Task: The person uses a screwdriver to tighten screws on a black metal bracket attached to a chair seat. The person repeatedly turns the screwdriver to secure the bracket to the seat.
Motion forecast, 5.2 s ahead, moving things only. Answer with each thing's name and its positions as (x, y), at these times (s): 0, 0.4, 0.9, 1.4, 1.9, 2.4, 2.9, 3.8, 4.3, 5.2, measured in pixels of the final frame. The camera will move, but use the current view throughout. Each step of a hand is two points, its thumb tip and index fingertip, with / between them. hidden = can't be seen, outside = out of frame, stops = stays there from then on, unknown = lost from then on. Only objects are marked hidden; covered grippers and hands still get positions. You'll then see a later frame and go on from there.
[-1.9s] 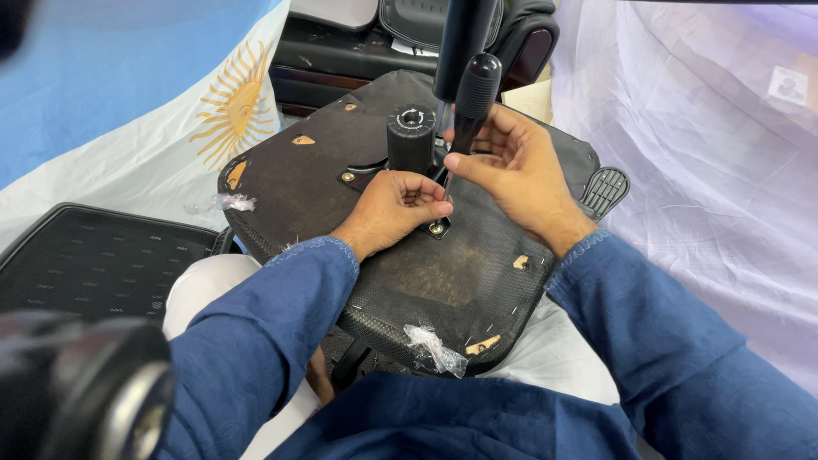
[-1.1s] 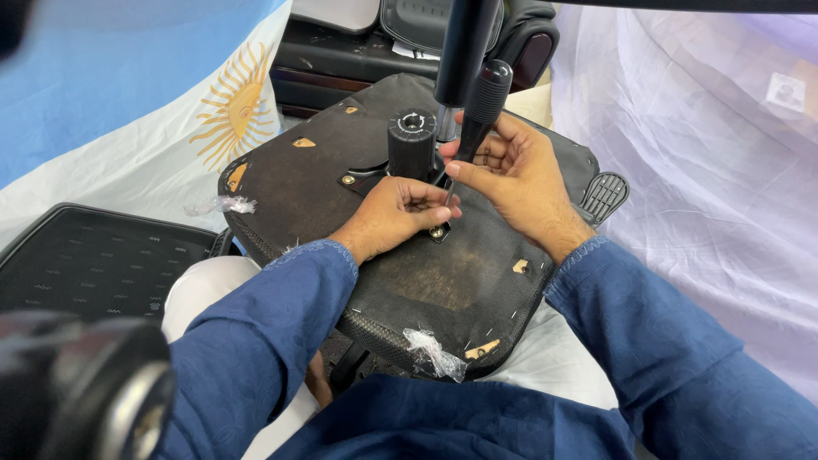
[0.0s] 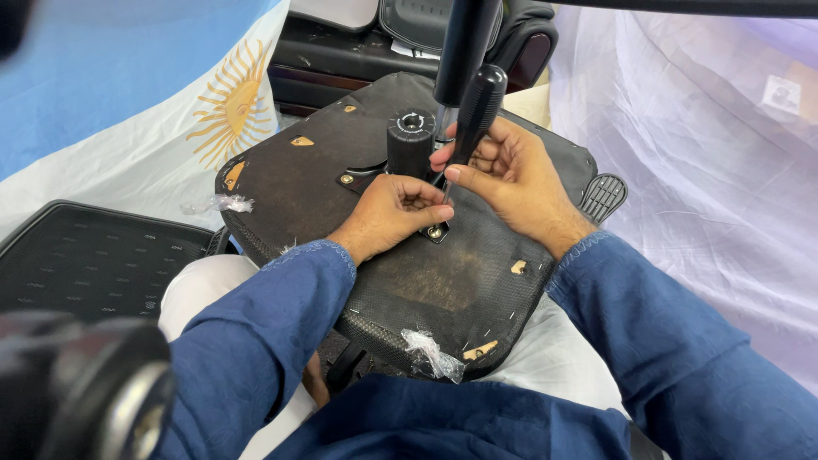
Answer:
left hand: (450, 212)/(448, 206) (450, 216)/(445, 209) (450, 212)/(445, 211) (451, 216)/(451, 213) (454, 219)/(449, 217) (454, 219)/(452, 217) stops
right hand: (451, 171)/(446, 135) (447, 169)/(442, 137) (439, 167)/(434, 116) (448, 170)/(458, 125) (452, 175)/(439, 112) (447, 174)/(451, 124) (453, 170)/(454, 121) (453, 163)/(468, 119) (462, 163)/(469, 116) (442, 170)/(462, 126)

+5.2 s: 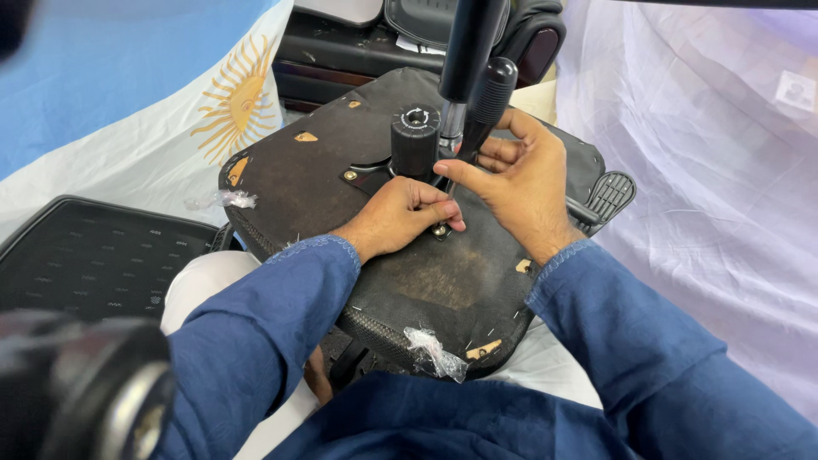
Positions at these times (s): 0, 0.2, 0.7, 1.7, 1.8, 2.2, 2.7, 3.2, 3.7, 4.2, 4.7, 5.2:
black-handled screwdriver: (474, 134) (465, 130) (480, 133) (470, 131) (466, 131) (466, 133) (475, 134) (531, 140) (507, 181) (506, 182) (534, 163) (520, 183)
black swivel office chair: (414, 210) (414, 210) (414, 210) (414, 210) (414, 210) (414, 210) (414, 210) (414, 210) (417, 208) (421, 207) (432, 199) (437, 196)
left hand: (457, 210)/(459, 220) (456, 206)/(459, 217) (455, 210)/(463, 214) (455, 210)/(460, 219) (454, 210)/(460, 219) (455, 211)/(459, 219) (456, 211)/(461, 217) (427, 186)/(420, 186) (427, 210)/(418, 208) (442, 227)/(405, 206) (450, 224)/(408, 200) (440, 191)/(410, 177)
right hand: (447, 166)/(467, 121) (456, 158)/(459, 97) (458, 165)/(478, 133) (457, 164)/(461, 107) (463, 161)/(459, 104) (448, 172)/(467, 143) (453, 168)/(467, 137) (514, 143)/(513, 135) (498, 177)/(490, 184) (485, 194)/(486, 178) (522, 176)/(517, 161) (512, 202)/(510, 191)

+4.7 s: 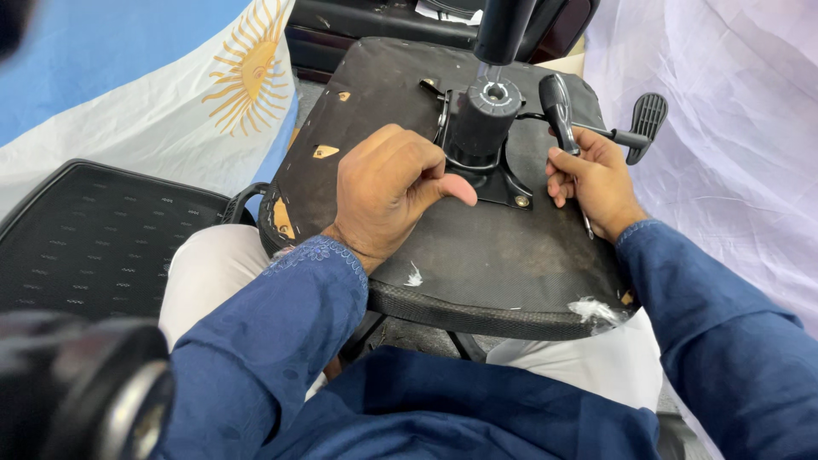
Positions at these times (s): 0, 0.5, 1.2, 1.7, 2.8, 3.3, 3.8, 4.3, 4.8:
black-handled screwdriver: (566, 138) (549, 159) (540, 177) (536, 176) (543, 164) (542, 162) (551, 160) (599, 126) (544, 87)
black swivel office chair: (455, 172) (459, 171) (464, 172) (464, 173) (464, 172) (468, 171) (468, 174) (474, 177) (475, 177)
left hand: (478, 199)/(433, 172) (468, 163)/(436, 146) (407, 153)/(401, 156) (410, 160)/(402, 163) (418, 156)/(407, 164) (400, 162)/(395, 166) (410, 174)/(411, 171) (453, 194)/(457, 183) (478, 170)/(485, 164)
right hand: (552, 151)/(547, 135) (539, 179)/(538, 167) (526, 203)/(542, 174) (524, 198)/(541, 168) (529, 189)/(549, 158) (530, 187)/(547, 164) (542, 180)/(554, 165) (577, 137)/(572, 117) (518, 97)/(532, 74)

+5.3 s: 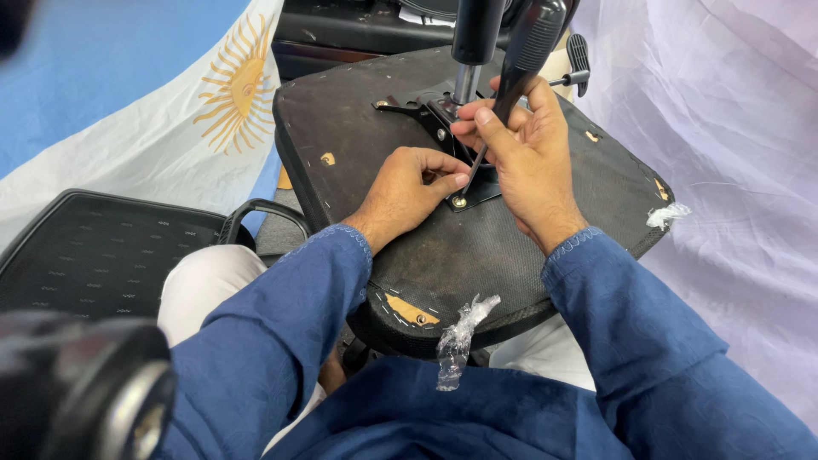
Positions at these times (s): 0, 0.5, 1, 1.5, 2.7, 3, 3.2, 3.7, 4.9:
black-handled screwdriver: (507, 96) (486, 95) (485, 102) (487, 105) (484, 96) (475, 102) (485, 102) (479, 98) (489, 103)
left hand: (468, 181)/(468, 175) (471, 178)/(469, 172) (470, 181)/(470, 173) (471, 184)/(470, 175) (475, 185)/(468, 181) (476, 179)/(466, 173) (477, 176)/(474, 172) (480, 182)/(474, 178) (482, 184)/(475, 195)
right hand: (483, 108)/(494, 80) (465, 119)/(471, 77) (479, 124)/(469, 69) (485, 123)/(471, 68) (474, 123)/(468, 66) (458, 134)/(465, 84) (451, 129)/(457, 78) (453, 133)/(458, 92) (469, 131)/(470, 75)

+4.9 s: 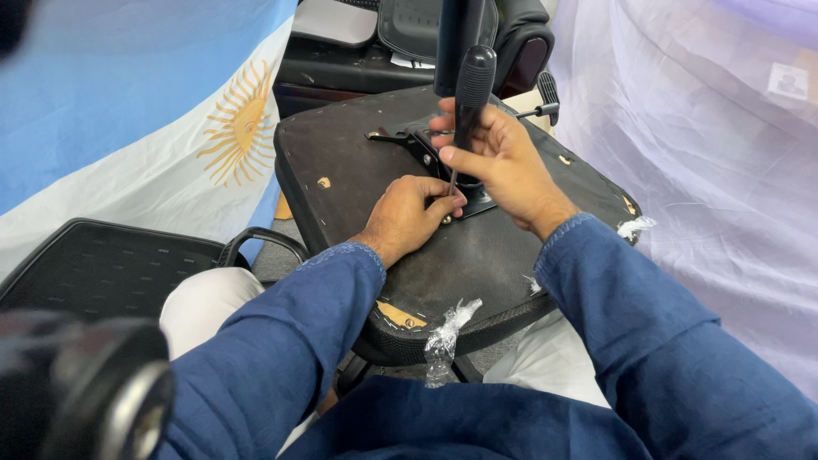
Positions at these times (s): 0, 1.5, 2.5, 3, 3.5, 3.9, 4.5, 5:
black-handled screwdriver: (464, 129) (458, 123) (472, 118) (485, 117) (491, 116) (471, 110) (476, 109) (460, 108)
left hand: (462, 201)/(457, 212) (451, 193)/(456, 192) (461, 191)/(461, 188) (505, 132)/(493, 101) (532, 112)/(519, 127) (506, 130)/(484, 123) (515, 111)/(499, 108) (496, 111)/(487, 126)
right hand: (447, 153)/(447, 106) (448, 143)/(444, 105) (458, 91)/(461, 84) (474, 64)/(491, 80) (479, 64)/(502, 89) (459, 68)/(467, 78) (466, 58)/(479, 73) (445, 59)/(459, 76)

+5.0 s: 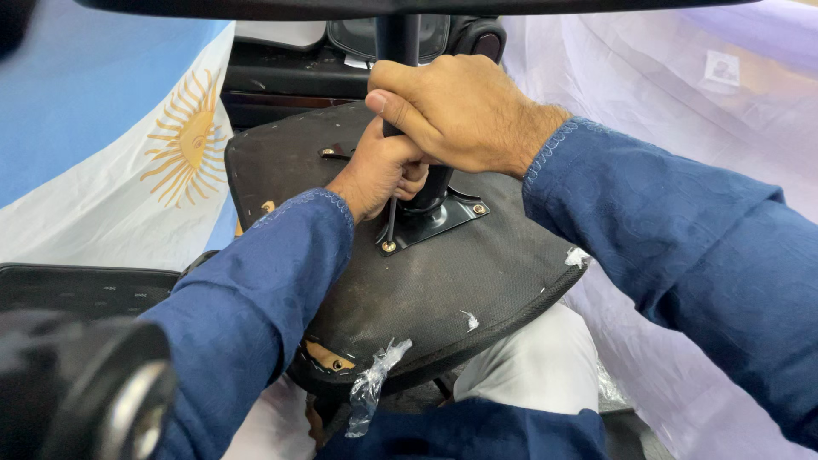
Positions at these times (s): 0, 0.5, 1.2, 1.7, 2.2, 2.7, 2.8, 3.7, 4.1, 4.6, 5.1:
black-handled screwdriver: (399, 143) (405, 143) (404, 142) (416, 158) (396, 153) (384, 154) (390, 153) (382, 147) (488, 156) (496, 201) (504, 178)
left hand: (437, 142)/(430, 157) (442, 134)/(423, 136) (445, 163)/(430, 153) (427, 186)/(417, 164) (396, 206)/(399, 192) (394, 224)/(399, 217) (398, 229)/(396, 217) (394, 238)/(393, 210) (384, 232)/(369, 236) (382, 234)/(371, 236) (374, 234)/(365, 238)
right hand: (375, 100)/(395, 111) (387, 93)/(395, 97) (383, 97)/(397, 107) (416, 101)/(418, 95) (398, 139)/(386, 83) (381, 148)/(372, 92) (380, 156)/(381, 101) (385, 167)/(374, 123) (484, 152)/(479, 141) (484, 189)/(487, 188) (484, 199)/(495, 193)

